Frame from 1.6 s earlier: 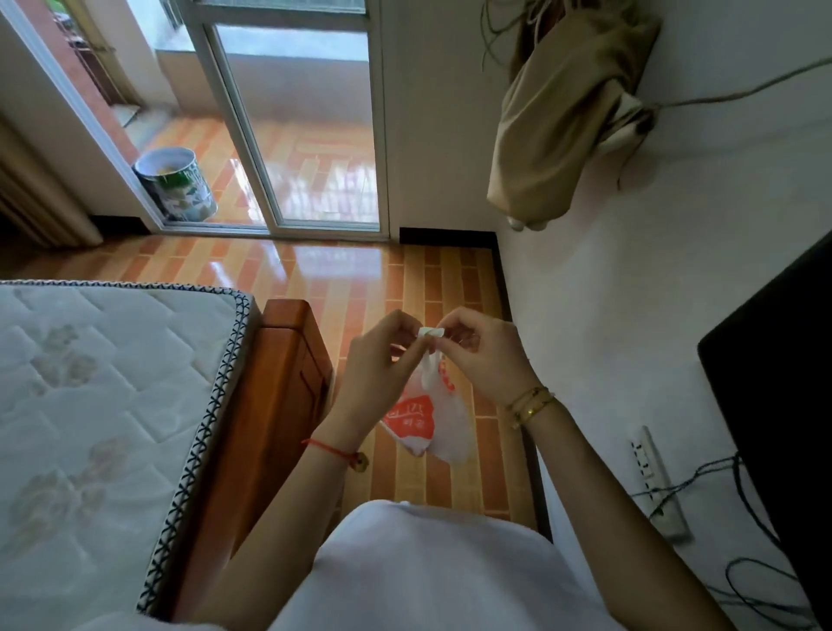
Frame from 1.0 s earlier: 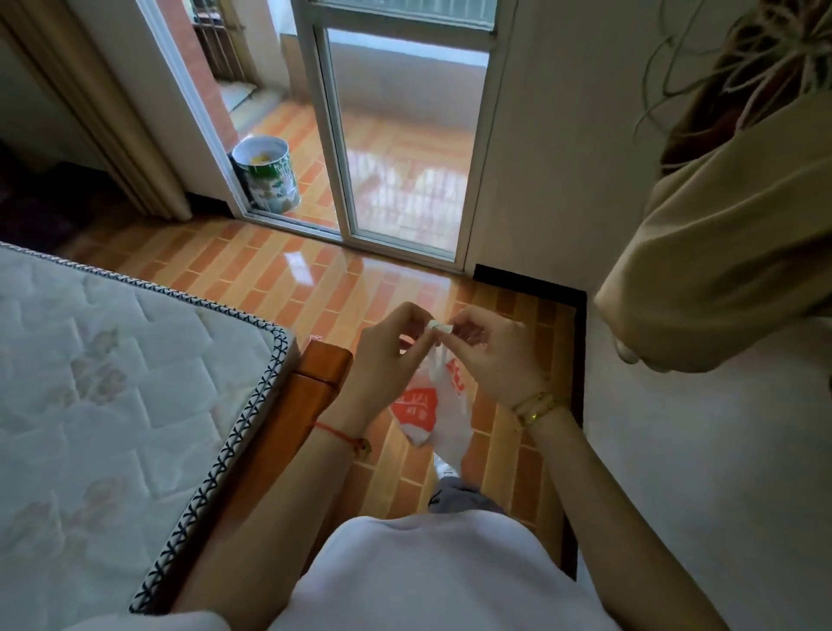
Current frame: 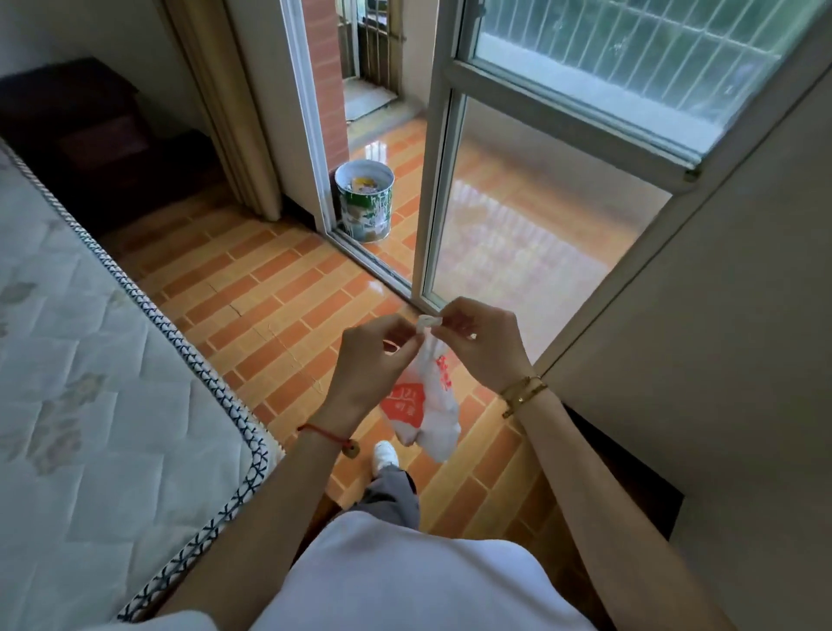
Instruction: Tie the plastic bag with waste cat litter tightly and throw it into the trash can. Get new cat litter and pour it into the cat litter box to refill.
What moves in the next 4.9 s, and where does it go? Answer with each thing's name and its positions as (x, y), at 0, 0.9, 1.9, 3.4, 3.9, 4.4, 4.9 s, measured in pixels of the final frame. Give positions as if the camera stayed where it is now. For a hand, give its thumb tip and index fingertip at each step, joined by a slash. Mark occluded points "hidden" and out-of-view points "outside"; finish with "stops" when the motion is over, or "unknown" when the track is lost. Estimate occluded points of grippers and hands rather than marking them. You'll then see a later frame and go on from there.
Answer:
white plastic bag with red print: (424, 397) (353, 231) (350, 147) (364, 179) stops
left hand: (422, 335)/(418, 342) (336, 117)/(335, 122) (329, 47)/(330, 48) (351, 95)/(352, 98) (352, 56)/(355, 60) (362, 37)/(366, 43) (357, 29)/(362, 34)
right hand: (437, 329)/(441, 326) (347, 123)/(351, 122) (341, 50)/(344, 52) (369, 102)/(370, 106) (377, 63)/(379, 69) (387, 37)/(392, 42) (385, 39)/(393, 44)

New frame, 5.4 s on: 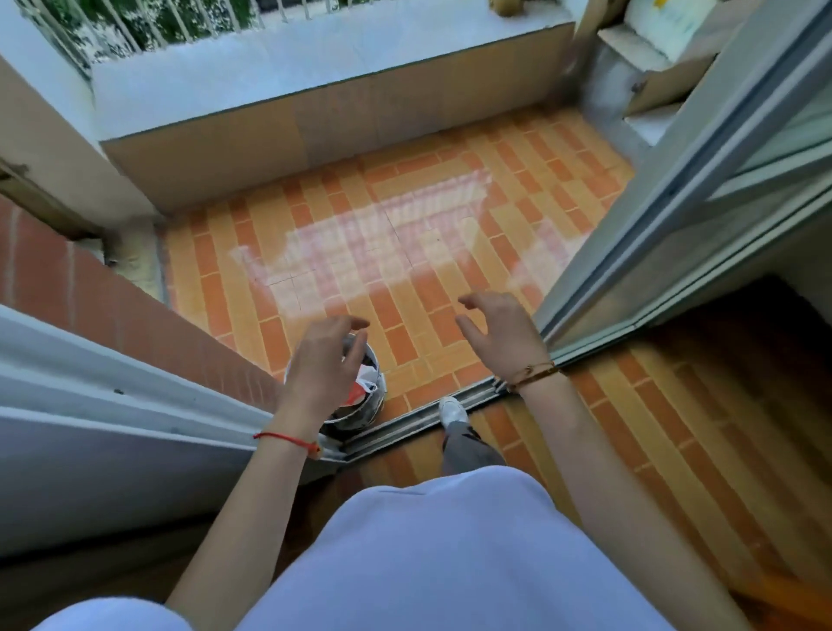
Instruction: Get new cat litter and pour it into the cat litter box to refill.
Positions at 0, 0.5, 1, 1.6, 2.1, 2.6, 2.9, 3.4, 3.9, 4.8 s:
left hand: (361, 333)/(365, 326) (541, 364)/(541, 360) outside outside outside outside outside outside unknown
right hand: (459, 314)/(460, 297) (646, 412)/(645, 395) outside outside outside outside outside outside unknown

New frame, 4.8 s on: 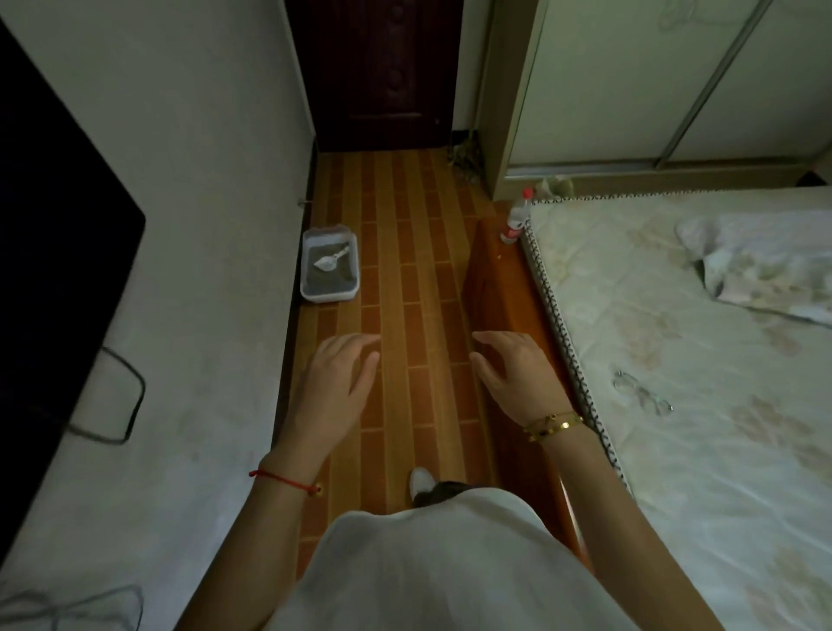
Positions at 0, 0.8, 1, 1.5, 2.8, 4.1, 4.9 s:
left hand: (373, 353)/(379, 334) (374, 149)/(377, 145) (379, 108)/(383, 107) (402, 65)/(405, 67) (526, 6)/(530, 11) (594, 52)/(594, 58) (556, 156)/(552, 161)
right hand: (473, 353)/(473, 335) (438, 164)/(439, 160) (433, 123)/(435, 121) (449, 83)/(450, 83) (556, 25)/(559, 28) (632, 59)/(630, 67) (585, 160)/(587, 166)

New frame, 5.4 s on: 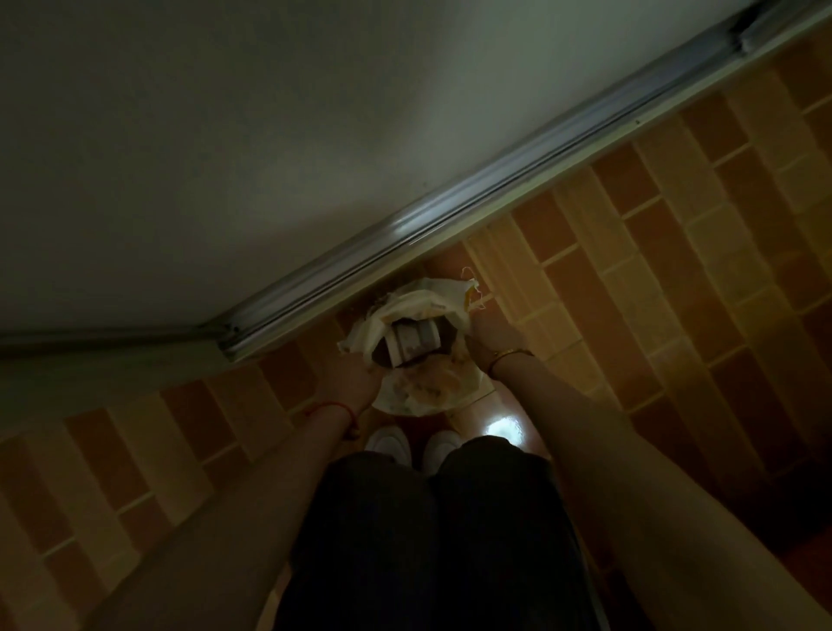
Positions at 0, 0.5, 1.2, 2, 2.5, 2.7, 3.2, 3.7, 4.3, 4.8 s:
pale yellow bag of cat litter: (419, 346) (427, 399) hidden hidden hidden hidden hidden outside outside outside
printed paper cup: (415, 340) (418, 395) hidden hidden hidden hidden hidden outside outside outside
left hand: (378, 361)/(369, 376) (332, 411)/(324, 426) unknown
right hand: (463, 325)/(473, 307) (521, 363)/(521, 349) unknown

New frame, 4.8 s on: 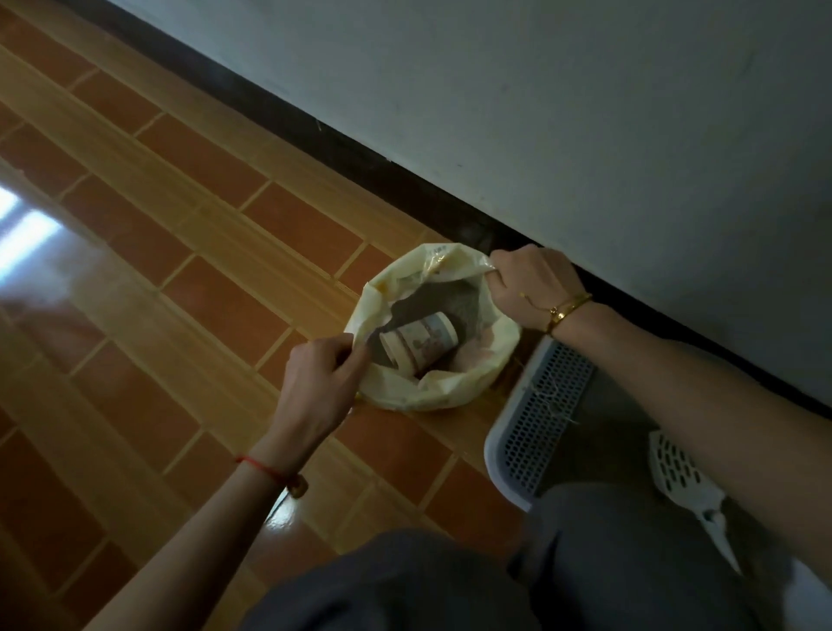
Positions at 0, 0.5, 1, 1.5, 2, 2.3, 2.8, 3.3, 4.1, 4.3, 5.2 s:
pale yellow bag of cat litter: (433, 327) (457, 370) (464, 383) (463, 386) (468, 385) (477, 379) (498, 377) (497, 379) (483, 377) stops
printed paper cup: (419, 342) (437, 371) (436, 365) (438, 370) (452, 383) (504, 371) (674, 402) (712, 407) (538, 369) (484, 366) (458, 368)
left hand: (366, 339)/(371, 372) (424, 390)/(423, 407) (435, 415)/(421, 426) (429, 418)/(420, 434) (436, 408)/(427, 428) (454, 406)/(433, 427) (468, 411)/(439, 436) (471, 414)/(440, 435) (465, 411)/(435, 439) (461, 412)/(439, 435) (464, 412)/(445, 443)
right hand: (488, 264)/(498, 274) (440, 374)/(454, 339) (417, 394)/(460, 333) (437, 407)/(448, 325) (450, 388)/(470, 376) (522, 391)/(516, 382) (663, 419)/(701, 393) (673, 442)/(774, 376) (525, 417)/(580, 320) (476, 407)/(501, 320) (446, 393)/(469, 340)

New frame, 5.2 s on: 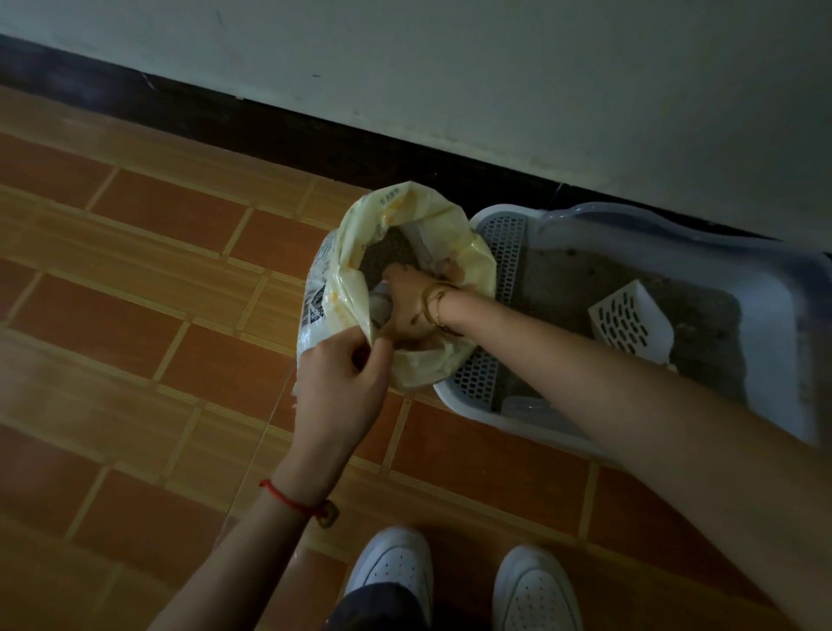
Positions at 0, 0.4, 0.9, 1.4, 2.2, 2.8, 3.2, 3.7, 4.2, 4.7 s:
pale yellow bag of cat litter: (397, 286) (402, 285) (403, 288) (408, 289) (414, 291) (414, 291) (412, 290) (409, 287) (399, 283) (400, 282)
printed paper cup: (381, 304) (402, 277) (460, 232) (578, 276) (678, 246) (663, 270) (611, 211) (506, 210) (380, 286) (387, 291)
right hand: (374, 332)/(386, 273) (404, 288)/(431, 239) (484, 246)/(477, 243) (586, 286)/(614, 246) (651, 275)/(737, 213) (644, 318)/(692, 217) (591, 262)/(666, 144) (501, 244)/(551, 151) (391, 319)/(373, 230) (376, 317)/(398, 253)

